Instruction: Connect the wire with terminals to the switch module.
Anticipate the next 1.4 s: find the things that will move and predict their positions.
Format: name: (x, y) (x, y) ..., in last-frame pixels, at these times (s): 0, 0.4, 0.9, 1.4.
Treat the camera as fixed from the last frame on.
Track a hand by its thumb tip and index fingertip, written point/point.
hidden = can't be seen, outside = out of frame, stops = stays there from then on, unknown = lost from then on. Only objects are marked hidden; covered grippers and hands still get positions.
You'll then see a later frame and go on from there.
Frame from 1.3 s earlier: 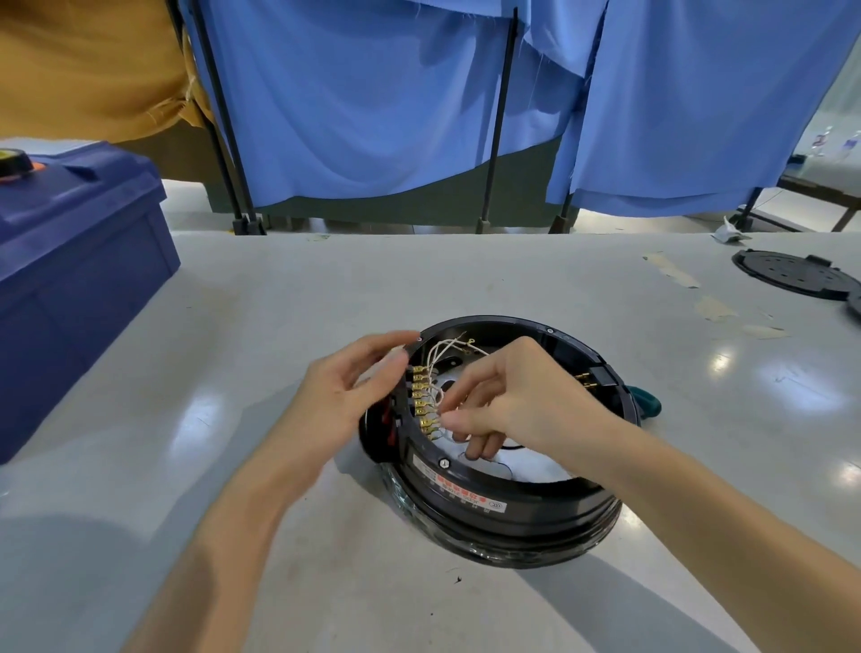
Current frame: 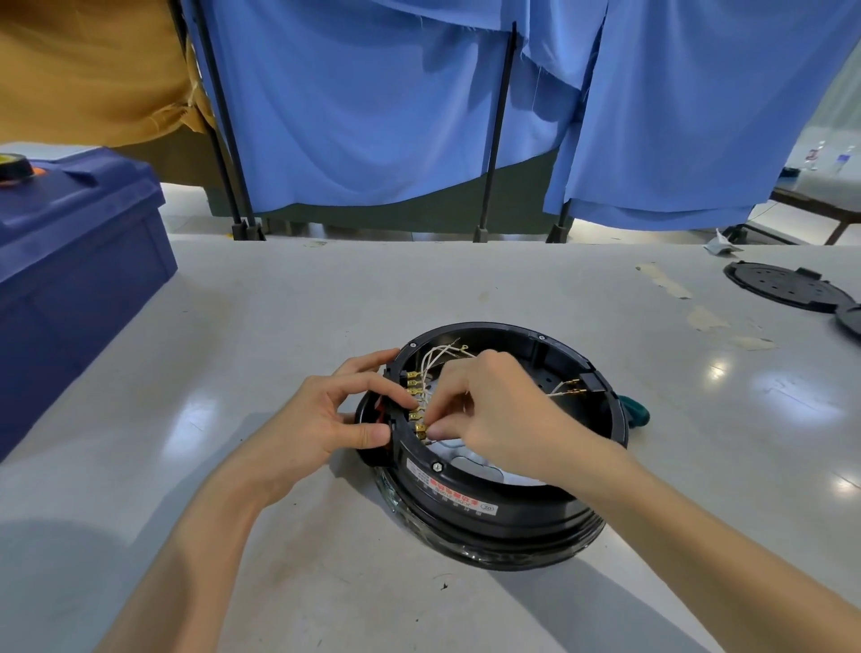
round black appliance base: (492, 446) (489, 447) (476, 434) (441, 416)
white wire with terminals: (430, 434) (461, 418) stops
left hand: (407, 440)/(411, 406) (387, 385)/(403, 343) (400, 380)/(392, 331) (359, 355)/(351, 333)
right hand: (429, 429)/(422, 429) (470, 359)/(469, 363) (553, 355)/(530, 337) (547, 335)/(525, 325)

